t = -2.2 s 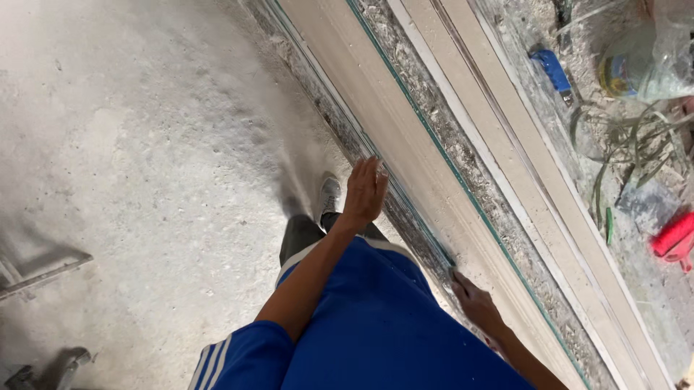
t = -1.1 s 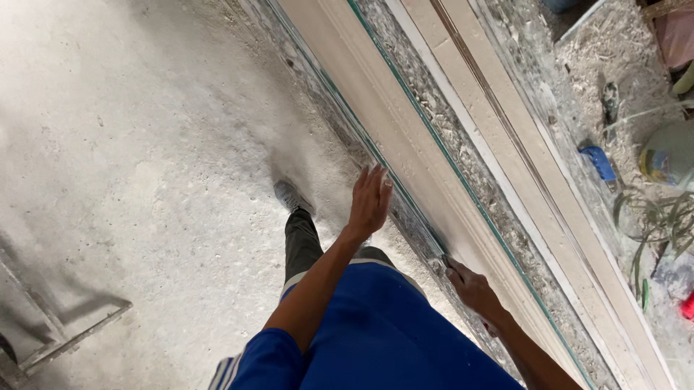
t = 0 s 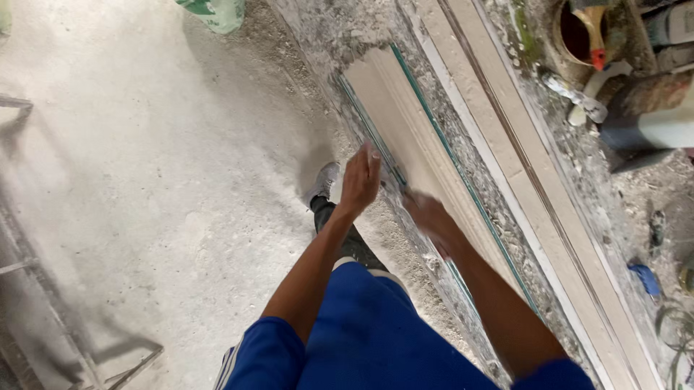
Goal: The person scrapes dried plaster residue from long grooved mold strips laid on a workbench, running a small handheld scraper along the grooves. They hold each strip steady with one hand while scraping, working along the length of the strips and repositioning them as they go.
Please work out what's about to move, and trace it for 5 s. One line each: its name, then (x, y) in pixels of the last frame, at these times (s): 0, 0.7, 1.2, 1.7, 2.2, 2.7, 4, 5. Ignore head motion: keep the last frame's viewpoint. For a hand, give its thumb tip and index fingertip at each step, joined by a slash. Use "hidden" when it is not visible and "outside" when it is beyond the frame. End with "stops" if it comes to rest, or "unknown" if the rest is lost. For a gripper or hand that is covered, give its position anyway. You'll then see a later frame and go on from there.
small red-handled scraper: (425, 224) (403, 214) (406, 223) (371, 170) (329, 144) (322, 174) (378, 243) (417, 314)
long green-edged mold strip: (450, 200) (450, 200) (450, 200) (450, 200) (450, 200) (450, 200) (450, 200) (452, 286)
left hand: (375, 157)/(366, 143) (334, 95)/(329, 87) (328, 101)/(326, 96) (327, 117)/(327, 107) (325, 102)/(335, 93) (322, 98)/(335, 97) (314, 114)/(335, 119) (354, 194)/(388, 185)
right hand: (401, 198)/(405, 191) (383, 192)/(389, 184) (389, 198)/(392, 199) (364, 167)/(367, 167) (329, 151)/(331, 145) (316, 174)/(324, 159) (413, 260)/(394, 243) (446, 323)/(437, 313)

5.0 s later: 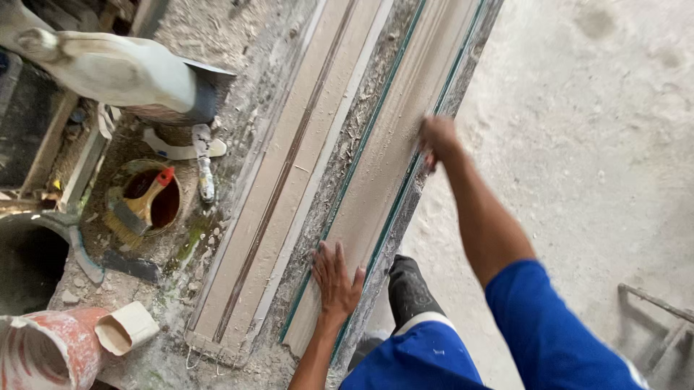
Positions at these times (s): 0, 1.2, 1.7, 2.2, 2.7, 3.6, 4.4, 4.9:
small red-handled scraper: (427, 146) (479, 26) (422, 143) outside outside outside outside outside
long green-edged mold strip: (382, 168) (422, 75) (424, 62) (447, 6) outside outside outside outside
left hand: (361, 267)/(335, 242) (403, 124)/(377, 111) (399, 128)/(375, 118) (432, 62)/(404, 51) outside outside outside outside
right hand: (418, 113)/(415, 129) outside/(465, 14) (431, 88)/(432, 94) outside outside outside outside outside

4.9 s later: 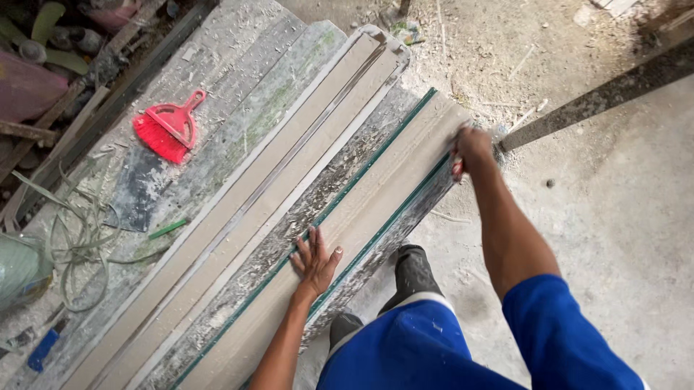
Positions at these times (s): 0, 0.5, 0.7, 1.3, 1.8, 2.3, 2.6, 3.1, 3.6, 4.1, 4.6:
small red-handled scraper: (457, 158) (479, 149) (539, 136) (406, 203) (452, 142) (433, 112) (431, 124) (431, 107) (411, 71) (418, 104) (423, 83)
long green-edged mold strip: (331, 244) (327, 252) (290, 289) (276, 298) (308, 265) stops
left hand: (342, 250)/(317, 228) (340, 256)/(308, 238) (334, 254)/(303, 241) (312, 265)/(309, 265) (343, 175)/(322, 164) (377, 109)/(328, 104) (376, 120)/(328, 114) (376, 120)/(329, 117) (377, 119)/(331, 117) (385, 112)/(336, 103) (392, 104)/(342, 91)
right hand: (459, 121)/(449, 136) (474, 122)/(469, 125) (514, 95)/(514, 111) (385, 172)/(380, 168) (433, 102)/(429, 103) (407, 85)/(403, 98) (422, 97)/(419, 115) (402, 84)/(400, 100) (380, 56)/(379, 71) (412, 103)/(404, 86) (406, 77)/(399, 67)

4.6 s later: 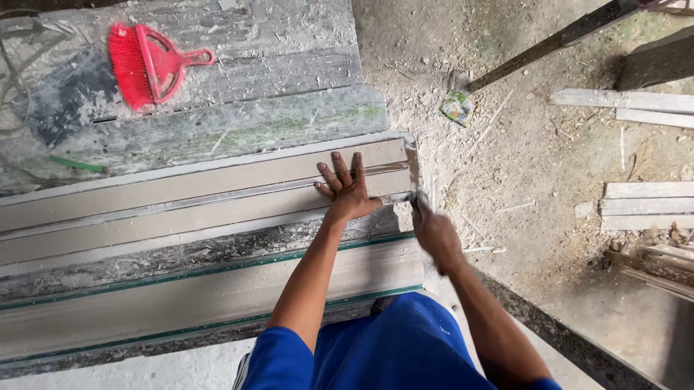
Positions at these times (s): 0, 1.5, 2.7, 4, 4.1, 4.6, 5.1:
small red-handled scraper: (421, 211) (419, 154) (449, 115) (302, 170) (321, 173) (258, 180) (192, 188)
long green-edged mold strip: (206, 301) (206, 301) (206, 301) (262, 267) (261, 267) (247, 274) (231, 279)
left hand: (384, 204)/(355, 155) (382, 204)/(355, 154) (330, 173)/(265, 164) (268, 223)/(236, 243) (268, 223)/(237, 241) (263, 224)/(236, 238) (266, 224)/(239, 235)
right hand: (412, 196)/(415, 179) (411, 148)/(410, 150) (412, 130)/(430, 131) (314, 179)/(325, 166) (334, 180)/(326, 167) (270, 188)/(279, 177) (207, 192)/(206, 185)

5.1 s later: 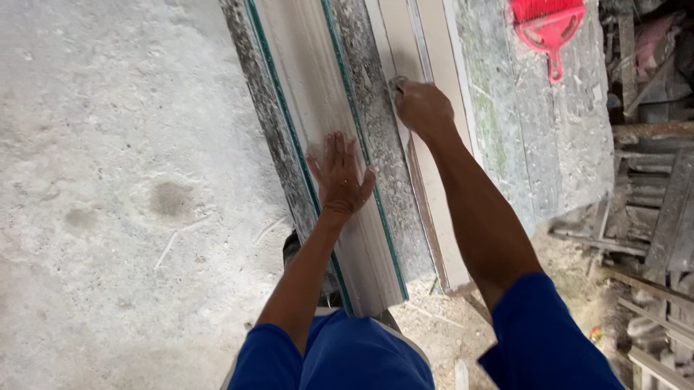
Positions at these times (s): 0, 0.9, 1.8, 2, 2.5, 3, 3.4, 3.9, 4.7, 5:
small red-handled scraper: (401, 89) (419, 147) (399, 72) (392, 57) (391, 24) (432, 225) (465, 299) (442, 208) (433, 127) (445, 184)
long green-edged mold strip: (327, 152) (330, 138) (327, 127) (324, 125) (325, 128) (330, 143) (327, 163) (319, 170) (321, 169) (320, 158)
left hand: (369, 169)/(351, 139) (377, 176)/(360, 148) (377, 179)/(364, 154) (377, 180)/(364, 153) (379, 181)/(366, 155) (374, 178)/(361, 153) (374, 186)/(357, 156) (422, 234)/(406, 189) (372, 208)/(340, 154) (372, 211)/(344, 158)
right hand: (400, 106)/(402, 101) (411, 143)/(415, 130) (393, 73)/(398, 66) (384, 57)/(390, 49) (382, 35)/(391, 32) (425, 233)/(433, 215) (462, 309)/(469, 289) (445, 220)/(443, 201) (433, 140)/(432, 128) (440, 187)/(440, 175)

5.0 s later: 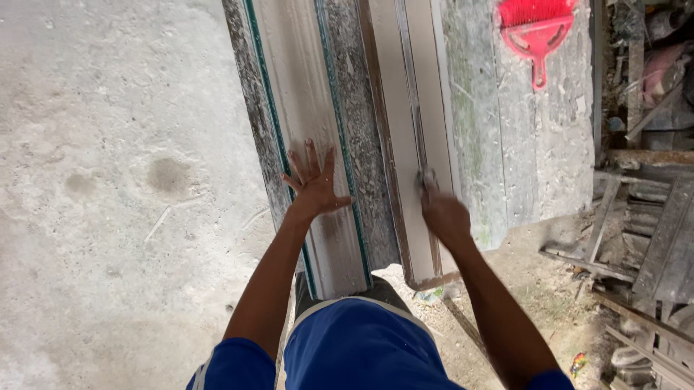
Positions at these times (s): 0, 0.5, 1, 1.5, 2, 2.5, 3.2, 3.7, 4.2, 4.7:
small red-handled scraper: (427, 184) (426, 146) (419, 89) (476, 292) (456, 200) (455, 229) (441, 156) (443, 158) (445, 153) (445, 141)
long green-edged mold strip: (309, 146) (311, 142) (315, 147) (304, 154) (297, 156) (289, 153) stops
left hand: (353, 203)/(330, 148) (352, 206)/(332, 152) (351, 205)/(333, 153) (348, 201)/(326, 147) (357, 184)/(325, 138) (433, 208)/(409, 149) (427, 218)/(409, 151) (431, 220)/(412, 155) (433, 221)/(413, 158) (434, 222)/(414, 160)
right hand: (421, 186)/(424, 175) (417, 143)/(424, 131) (412, 95)/(415, 78) (468, 301)/(474, 283) (456, 208)/(457, 196) (453, 230)/(452, 212) (441, 158)/(443, 150) (442, 159)/(442, 148) (441, 148)/(445, 139) (441, 133)/(444, 120)

